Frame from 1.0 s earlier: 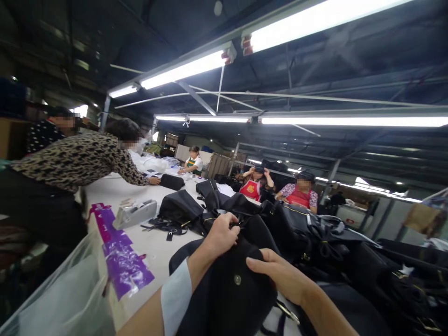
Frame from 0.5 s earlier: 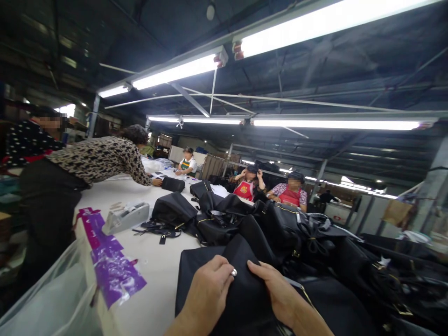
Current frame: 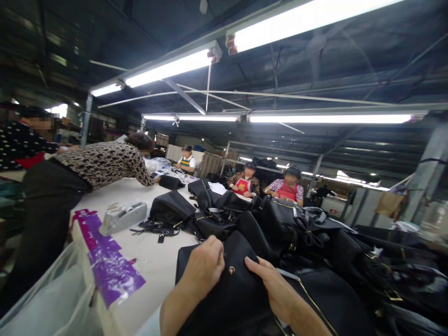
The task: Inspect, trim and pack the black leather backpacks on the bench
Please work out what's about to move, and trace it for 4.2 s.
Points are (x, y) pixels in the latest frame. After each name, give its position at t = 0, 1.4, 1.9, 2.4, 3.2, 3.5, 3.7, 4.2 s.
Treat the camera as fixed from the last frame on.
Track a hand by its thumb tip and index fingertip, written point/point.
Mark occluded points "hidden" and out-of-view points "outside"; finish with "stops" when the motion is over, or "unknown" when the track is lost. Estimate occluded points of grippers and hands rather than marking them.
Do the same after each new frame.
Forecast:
black leather backpack with gold zipper: (227, 285) (210, 298) (223, 285) (227, 293) (215, 298) (216, 299) (215, 302) (221, 302)
left hand: (212, 246)/(217, 252) outside/(196, 298) (203, 287)/(205, 296) (220, 235)/(210, 254) (212, 243)/(211, 235) (216, 239)/(215, 247) (209, 241)/(213, 245) (203, 296)/(204, 293)
right hand: (244, 259)/(239, 257) (233, 284)/(226, 281) unknown

